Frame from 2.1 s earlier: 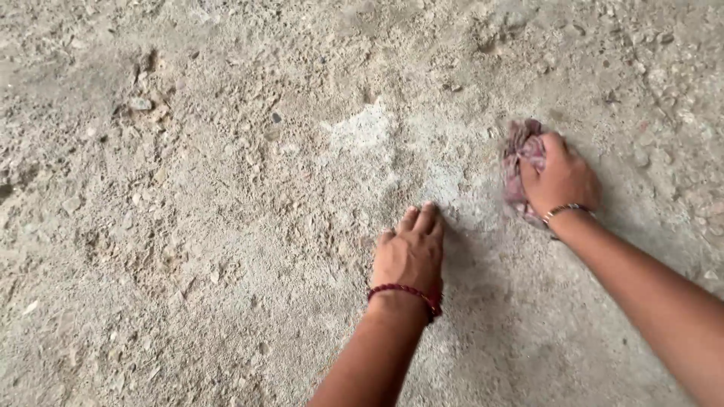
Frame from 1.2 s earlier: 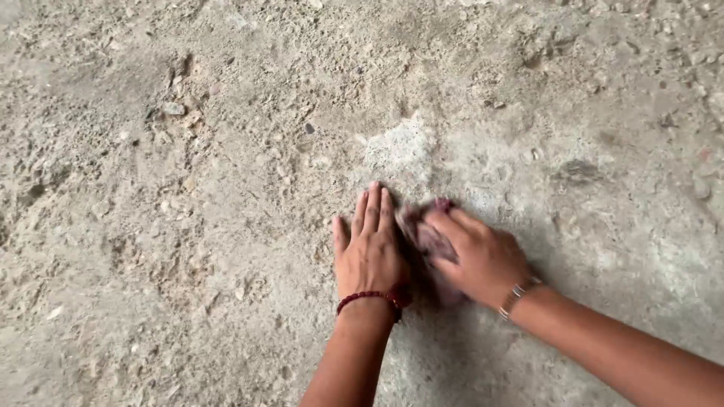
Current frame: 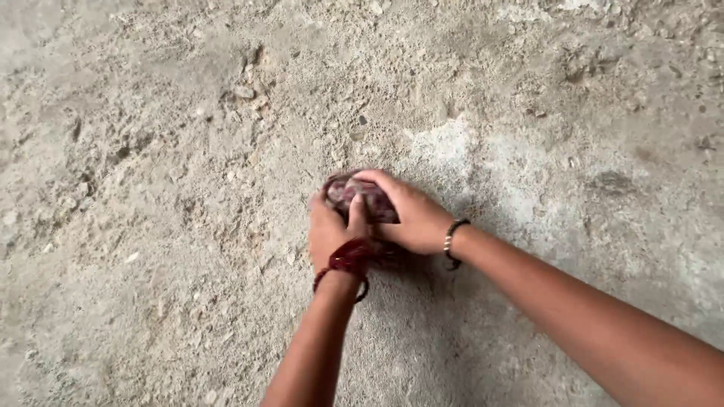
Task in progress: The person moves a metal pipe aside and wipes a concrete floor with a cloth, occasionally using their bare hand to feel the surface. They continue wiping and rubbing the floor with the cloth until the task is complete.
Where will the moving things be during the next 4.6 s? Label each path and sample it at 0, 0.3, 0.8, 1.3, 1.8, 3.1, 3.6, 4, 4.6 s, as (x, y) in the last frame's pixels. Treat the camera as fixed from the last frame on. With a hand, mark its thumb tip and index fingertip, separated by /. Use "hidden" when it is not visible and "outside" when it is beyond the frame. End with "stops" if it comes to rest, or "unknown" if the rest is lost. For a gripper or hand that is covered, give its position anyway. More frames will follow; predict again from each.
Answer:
purple patterned cloth: (362, 201) (373, 179) (381, 206) (340, 192) (313, 199) (166, 240) (289, 213) (213, 236) (60, 350)
left hand: (355, 198)/(328, 192) (252, 155)/(250, 162) (443, 213)/(416, 163) (339, 212)/(370, 167) (268, 215)/(280, 194) (214, 269)/(215, 248) (265, 228)/(287, 206) (195, 266)/(207, 236) (56, 396)/(57, 357)
right hand: (364, 227)/(357, 180) (426, 150)/(416, 141) (468, 185)/(477, 148) (447, 197)/(465, 151) (429, 205)/(457, 155) (442, 209)/(459, 168) (441, 211)/(456, 169) (445, 214)/(461, 174) (456, 241)/(467, 193)

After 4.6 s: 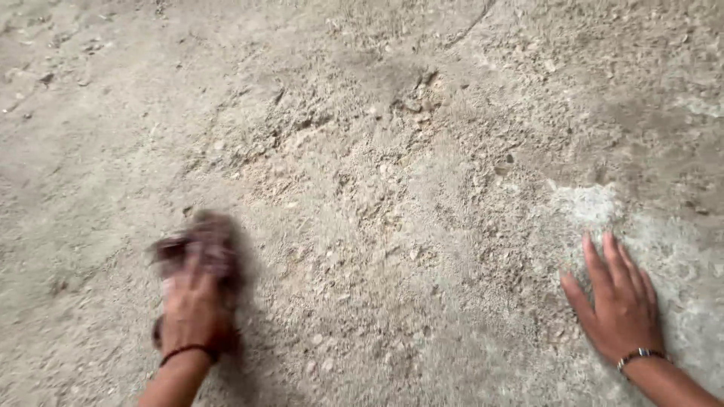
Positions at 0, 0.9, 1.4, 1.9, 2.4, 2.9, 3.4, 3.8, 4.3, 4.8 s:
purple patterned cloth: (204, 258) (179, 281) (124, 276) (267, 250) (199, 266) (254, 255) (246, 258) (196, 268) (122, 289) (169, 300)
left hand: (193, 292)/(199, 262) (193, 284)/(185, 248) (150, 300)/(137, 285) (246, 274)/(265, 226) (201, 278)/(212, 228) (220, 282)/(266, 250) (229, 291)/(254, 263) (181, 300)/(208, 269) (139, 323)/(153, 279) (136, 340)/(172, 291)
right hand: (565, 280)/(589, 237) (573, 286)/(599, 245) (555, 278)/(596, 246) (519, 282)/(549, 241) (517, 281)/(546, 241) (451, 275)/(491, 230) (419, 243)/(472, 213) (400, 250)/(448, 226) (336, 254)/(391, 224) (317, 261)/(380, 225)

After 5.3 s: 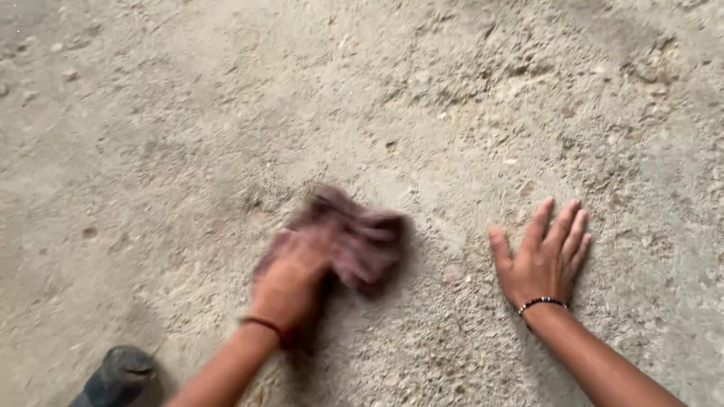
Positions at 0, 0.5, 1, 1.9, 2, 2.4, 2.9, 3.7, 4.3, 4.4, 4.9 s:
purple patterned cloth: (339, 243) (295, 208) (279, 226) (231, 244) (298, 248) (123, 236) (137, 229) (258, 202) (272, 189) (232, 185) (75, 248)
left hand: (292, 266)/(339, 239) (268, 235)/(288, 199) (272, 260)/(295, 216) (249, 290)/(239, 236) (283, 287)/(287, 234) (169, 248)/(126, 230) (218, 217)/(191, 189) (274, 233)/(253, 176) (279, 232)/(261, 197) (226, 210)/(206, 175) (144, 235)/(58, 259)
right hand: (495, 227)/(554, 197) (488, 236)/(540, 193) (485, 235)/(535, 193) (490, 232)/(542, 191) (491, 231)/(541, 191) (492, 230)/(542, 190) (488, 230)/(536, 189) (487, 233)/(532, 186) (330, 228)/(357, 170) (318, 232)/(344, 169) (264, 232)/(295, 161)

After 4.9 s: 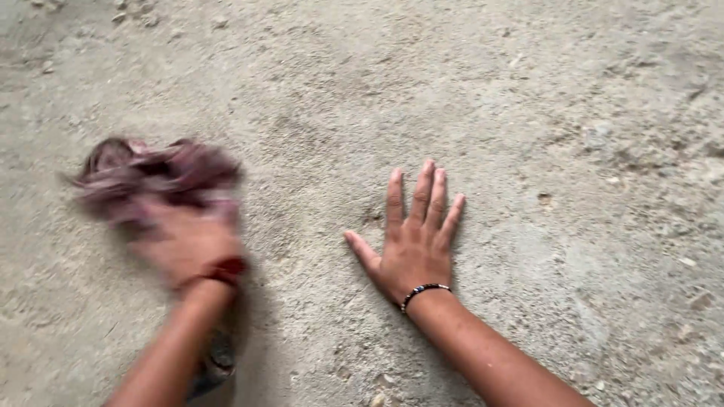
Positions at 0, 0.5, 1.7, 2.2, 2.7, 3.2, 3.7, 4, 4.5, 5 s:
purple patterned cloth: (158, 187) (54, 232) (200, 105) (317, 127) (457, 181) (540, 181) (559, 144) (470, 187) (507, 140) (495, 148)
left hand: (223, 194)/(140, 191) (121, 225)/(46, 225) (246, 132)/(193, 94) (280, 124)/(251, 82) (262, 128)/(238, 100) (268, 139)/(243, 102) (268, 147)/(247, 109) (272, 147)/(245, 104) (349, 148)/(335, 101) (343, 156)/(328, 112)
right hand: (347, 231)/(402, 169) (348, 232)/(396, 171) (350, 226)/(398, 165) (283, 227)/(280, 167) (428, 213)/(445, 238) (511, 203)/(516, 239) (542, 166)/(546, 209) (437, 208)/(448, 231) (476, 160)/(497, 144) (466, 176)/(493, 165)

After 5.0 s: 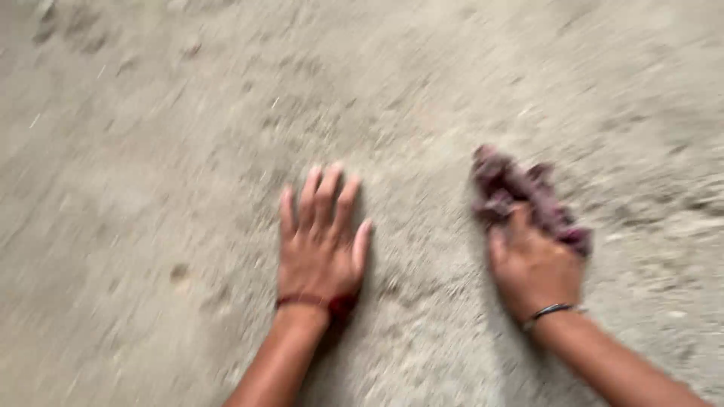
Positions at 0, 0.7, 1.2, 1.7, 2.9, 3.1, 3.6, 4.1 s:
purple patterned cloth: (525, 201) (502, 231) (474, 260) (515, 265) (595, 174) (637, 103) (608, 105) (599, 144)
left hand: (372, 221)/(354, 174) (365, 242)/(347, 193) (360, 259)/(352, 212) (439, 198)/(411, 157) (471, 186)/(456, 143) (468, 173)/(455, 133) (472, 167)/(467, 124) (466, 168)/(464, 127)
right hand: (497, 231)/(522, 218) (496, 285)/(490, 233) (518, 261)/(503, 228) (520, 304)/(531, 284) (573, 201)/(570, 180) (596, 136)/(607, 119) (569, 122)/(587, 126) (565, 172)/(565, 177)

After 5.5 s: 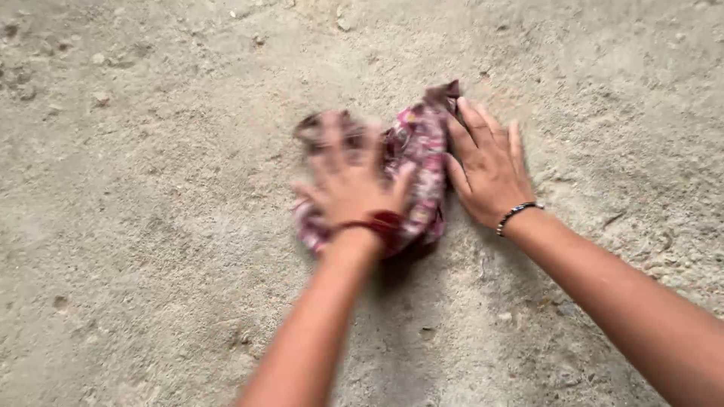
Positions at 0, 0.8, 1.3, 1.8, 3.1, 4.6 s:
purple patterned cloth: (387, 175) (391, 181) (341, 165) (339, 155) (386, 193) (355, 161)
left hand: (414, 168)/(373, 118) (375, 180)/(405, 140) (334, 167)/(340, 153) (340, 163)/(321, 122) (378, 205)/(406, 189) (361, 175)/(363, 140)
right hand: (441, 162)/(445, 116) (480, 181)/(479, 152) (478, 184)/(477, 145) (477, 185)/(479, 145) (489, 191)/(489, 145) (517, 203)/(520, 166)

